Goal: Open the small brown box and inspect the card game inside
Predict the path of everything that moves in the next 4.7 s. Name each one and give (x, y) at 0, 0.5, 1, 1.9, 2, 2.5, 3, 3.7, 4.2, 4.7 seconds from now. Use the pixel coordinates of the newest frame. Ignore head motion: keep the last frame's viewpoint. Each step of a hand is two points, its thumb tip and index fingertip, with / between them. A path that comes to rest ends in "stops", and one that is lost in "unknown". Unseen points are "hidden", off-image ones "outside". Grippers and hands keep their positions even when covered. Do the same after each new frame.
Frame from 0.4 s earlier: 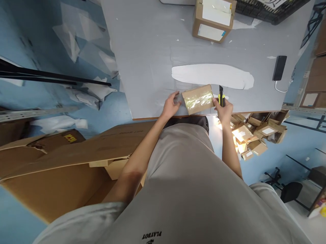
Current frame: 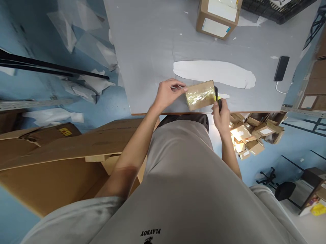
black and yellow utility knife: (218, 99) (193, 106) (190, 105) (192, 111) (190, 110) (191, 113) (192, 107) (189, 103) (224, 96) (217, 106)
left hand: (187, 89)/(186, 87) (188, 90)/(186, 89) (187, 90)/(187, 89) (188, 90)/(187, 91) (188, 90)/(187, 91) (189, 87)/(187, 89) (189, 88)/(187, 90) (190, 88)/(187, 90) (188, 84)/(186, 86) (200, 92)/(201, 89)
right hand: (215, 101)/(213, 98) (194, 110)/(193, 101) (191, 110)/(193, 101) (194, 116)/(194, 113) (193, 114)/(194, 111) (192, 118)/(193, 109) (193, 112)/(194, 104) (194, 109)/(193, 101) (222, 97)/(218, 99) (215, 107)/(212, 105)

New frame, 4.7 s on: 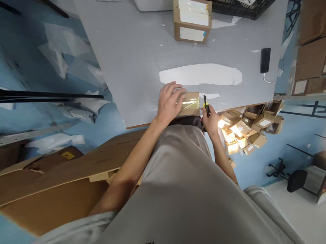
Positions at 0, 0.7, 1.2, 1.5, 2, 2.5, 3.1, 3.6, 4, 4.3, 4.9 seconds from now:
small brown cardboard box: (187, 104) (187, 105) (186, 105) (186, 104) (186, 105) (186, 103) (172, 106) (169, 104) (170, 101) (184, 105) (184, 100)
black and yellow utility knife: (206, 106) (209, 110) (206, 117) (207, 117) (206, 109) (210, 114) (206, 100) (202, 106) stops
left hand: (185, 96)/(187, 93) (195, 105)/(198, 103) (194, 104)/(197, 101) (194, 103)/(197, 100) (194, 105)/(198, 101) (192, 102)/(195, 97) (165, 107)/(158, 92) (162, 105)/(152, 91) (163, 102)/(154, 88) (157, 93)/(162, 89) (160, 94)/(166, 99)
right hand: (204, 108)/(202, 106) (201, 115)/(200, 109) (200, 118)/(201, 115) (200, 118)/(201, 113) (201, 113)/(200, 111) (203, 117)/(203, 116) (205, 103)/(210, 98) (195, 98)/(194, 99) (200, 101)/(199, 98) (193, 103)/(198, 94) (201, 95)/(200, 92)

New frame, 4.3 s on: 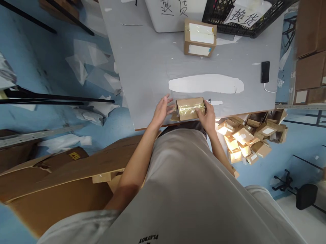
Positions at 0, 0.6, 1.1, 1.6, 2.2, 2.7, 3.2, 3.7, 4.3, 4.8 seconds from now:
small brown cardboard box: (190, 109) (191, 105) (183, 109) (183, 105) (183, 108) (184, 106) (184, 105) (183, 110) (176, 106) (176, 106)
white foam wrapping sheet: hidden (174, 115) (174, 115) (174, 115) (174, 115) (177, 117) (176, 118) (164, 122) (221, 107) (262, 95)
pink card game pack: hidden hidden hidden hidden hidden hidden hidden (181, 104) (201, 96) (214, 93)
left hand: (167, 98)/(170, 95) (169, 99)/(173, 104) (167, 110)/(164, 97) (165, 95)/(163, 90) (179, 121)/(179, 109) (179, 122)/(178, 101) (181, 121)/(177, 100) (181, 114)/(164, 91) (198, 101)/(195, 96) (208, 90)/(204, 88)
right hand: (198, 108)/(203, 100) (205, 101)/(204, 98) (198, 103)/(198, 101) (196, 111)/(198, 107) (193, 111)/(192, 107) (188, 107)/(186, 103) (186, 111)/(187, 111) (196, 108)/(194, 105) (215, 98)/(212, 102) (243, 89)/(237, 90)

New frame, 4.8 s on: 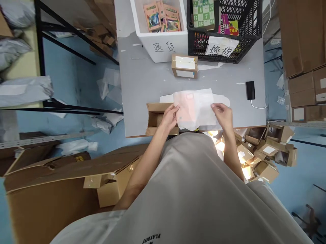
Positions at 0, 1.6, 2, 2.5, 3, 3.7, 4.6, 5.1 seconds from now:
white foam wrapping sheet: (195, 109) hidden (222, 117) stops
pink card game pack: (187, 108) (214, 107) (207, 108) (203, 102) (199, 109) (196, 107) (198, 103) (198, 108)
right hand: (211, 104)/(211, 106) (217, 108)/(217, 106) (212, 109)/(210, 105) (204, 108)/(202, 105) (207, 109)/(201, 105) (196, 115)/(196, 107) (194, 116)/(196, 107) (205, 112)/(202, 107)

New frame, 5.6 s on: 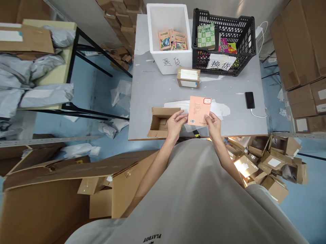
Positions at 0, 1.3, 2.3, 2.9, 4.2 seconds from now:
left hand: (188, 117)/(184, 111) (192, 115)/(193, 115) (188, 113)/(183, 107) (202, 122)/(204, 118) (187, 115)/(185, 111)
right hand: (205, 114)/(202, 111) (205, 113)/(204, 109) (206, 113)/(204, 113) (199, 113)/(196, 116) (199, 113)/(201, 112)

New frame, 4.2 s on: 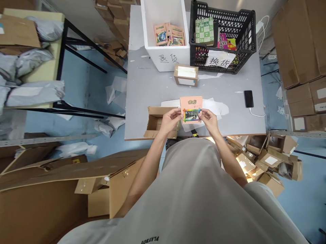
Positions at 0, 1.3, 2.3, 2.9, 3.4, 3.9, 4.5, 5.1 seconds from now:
small brown cardboard box: (160, 123) (160, 123) (160, 123) (154, 121) stops
white foam wrapping sheet: (210, 108) (210, 108) (210, 108) (202, 115) (200, 119) (201, 107) (176, 112) (162, 120)
pink card game pack: (192, 110) (184, 112) (160, 37) stops
left hand: (185, 115)/(183, 111) (162, 108)/(166, 105) (116, 73)/(116, 71) (144, 113)/(143, 107) (193, 103)/(193, 106) (190, 101)/(187, 91) (152, 106)/(154, 108) (143, 117)/(147, 116)
right hand: (197, 113)/(199, 112) (180, 108)/(182, 103) (178, 87)/(182, 87) (198, 125)/(198, 127) (210, 114)/(211, 118) (217, 109)/(221, 105) (187, 109)/(192, 108) (169, 113)/(171, 114)

